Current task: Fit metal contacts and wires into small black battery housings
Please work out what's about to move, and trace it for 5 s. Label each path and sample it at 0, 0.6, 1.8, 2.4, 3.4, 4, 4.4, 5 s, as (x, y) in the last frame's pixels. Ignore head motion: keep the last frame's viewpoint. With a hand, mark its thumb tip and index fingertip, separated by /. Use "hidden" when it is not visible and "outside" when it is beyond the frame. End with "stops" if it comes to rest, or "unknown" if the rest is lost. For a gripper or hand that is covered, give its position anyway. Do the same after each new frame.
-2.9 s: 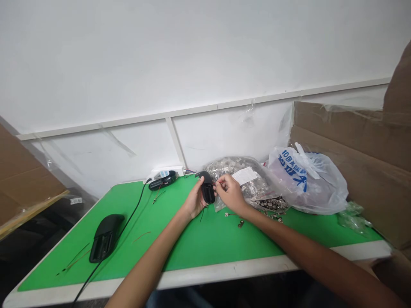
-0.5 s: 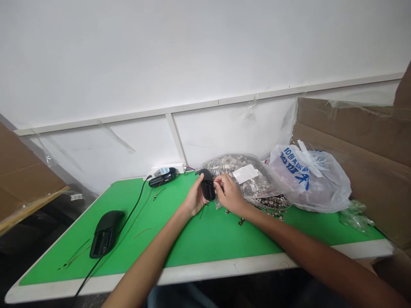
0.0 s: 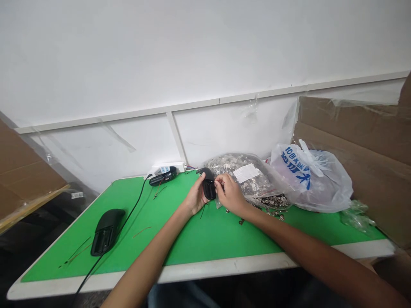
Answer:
small metal contact with thin wire: (215, 182) (215, 182) (213, 182) (212, 182) (218, 174) (215, 176) (215, 177) (214, 181)
right hand: (217, 182)/(215, 183) (217, 183)/(215, 183) (216, 183)/(213, 184) (214, 183)/(214, 185) (220, 173)/(220, 174) (216, 175)/(216, 175) (216, 177)/(215, 177) (217, 181)/(216, 183)

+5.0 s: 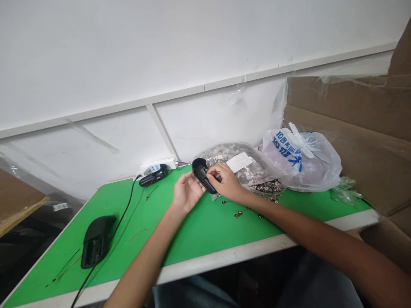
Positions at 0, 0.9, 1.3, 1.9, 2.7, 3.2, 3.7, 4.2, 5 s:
left hand: (194, 172)/(200, 168) (188, 168)/(200, 168) (188, 168)/(200, 168) (207, 176)/(208, 169) (208, 172)/(209, 174) (209, 174)/(208, 172) (202, 170)/(205, 176) (206, 173)/(206, 175) (207, 175)/(206, 175)

